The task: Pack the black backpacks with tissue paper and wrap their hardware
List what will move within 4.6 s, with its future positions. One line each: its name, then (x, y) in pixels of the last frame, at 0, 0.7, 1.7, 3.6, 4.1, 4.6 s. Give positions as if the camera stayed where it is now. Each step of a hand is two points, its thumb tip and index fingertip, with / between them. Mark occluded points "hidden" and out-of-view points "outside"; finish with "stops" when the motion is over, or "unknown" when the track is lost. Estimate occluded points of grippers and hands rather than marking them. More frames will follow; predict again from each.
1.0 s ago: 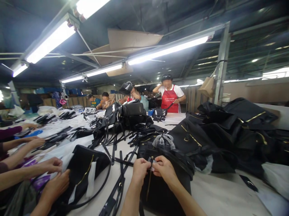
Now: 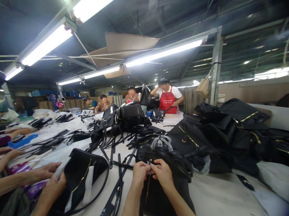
black backpack with gold zipper: (163, 191) (162, 188) (160, 185) (163, 173) (162, 171) (163, 185)
right hand: (151, 164)/(153, 163) (152, 162)/(151, 163) (152, 164)/(148, 162) outside unknown

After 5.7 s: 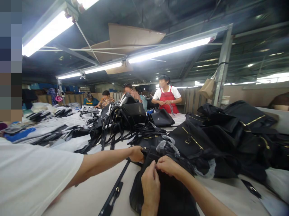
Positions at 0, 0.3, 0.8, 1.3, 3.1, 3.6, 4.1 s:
black backpack with gold zipper: (165, 187) (169, 188) (184, 207) (182, 210) hidden (156, 165) (124, 141)
small piece of tissue paper: (155, 166) (158, 171) (171, 188) (171, 192) hidden (140, 149) (118, 135)
left hand: (155, 169)/(155, 161) (159, 167)/(158, 166) (177, 193)/(172, 184) (177, 198)/(166, 192) unknown
right hand: (157, 169)/(159, 171) (161, 171)/(164, 174) (175, 193)/(181, 199) (175, 193)/(187, 205) unknown

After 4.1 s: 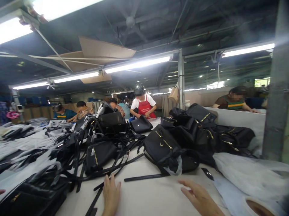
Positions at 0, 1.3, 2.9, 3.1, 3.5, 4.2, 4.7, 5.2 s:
black backpack with gold zipper: (163, 149) (166, 199) (155, 187) (155, 190) (161, 189) (163, 190) (165, 191) (163, 195)
left hand: (115, 180)/(113, 174) outside/(168, 209) outside outside (162, 186)/(158, 201) unknown
right hand: (181, 188)/(177, 182) outside (162, 178)/(160, 183) (157, 186)/(157, 194) (161, 205)/(161, 212) (237, 176)/(239, 177) (241, 167)/(244, 167) (231, 169)/(225, 155)

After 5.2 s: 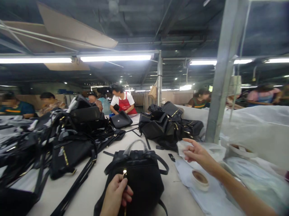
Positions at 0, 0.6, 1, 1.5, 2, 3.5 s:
black backpack with gold zipper: (135, 183) (134, 192) (134, 197) (133, 197) (133, 200) hidden
small piece of tissue paper: (183, 148) (127, 192) (124, 195) (123, 200) (123, 198) hidden
left hand: (129, 176)/(126, 184) (123, 184)/(122, 187) (123, 192)/(122, 186) (126, 190)/(122, 195) (124, 197)/(122, 204) unknown
right hand: (184, 152)/(183, 142) (129, 198)/(131, 193) (124, 193)/(127, 192) (125, 194)/(126, 193) (125, 193)/(127, 187) unknown

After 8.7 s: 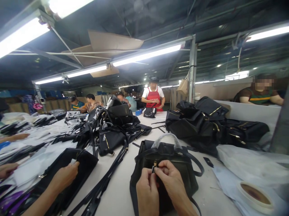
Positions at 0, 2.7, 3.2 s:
black backpack with gold zipper: (165, 174) (162, 173) (161, 179)
left hand: (152, 174)/(156, 178) (162, 170)/(160, 173) (157, 175)/(161, 183)
right hand: (154, 167)/(160, 168) outside (159, 172)/(159, 178)

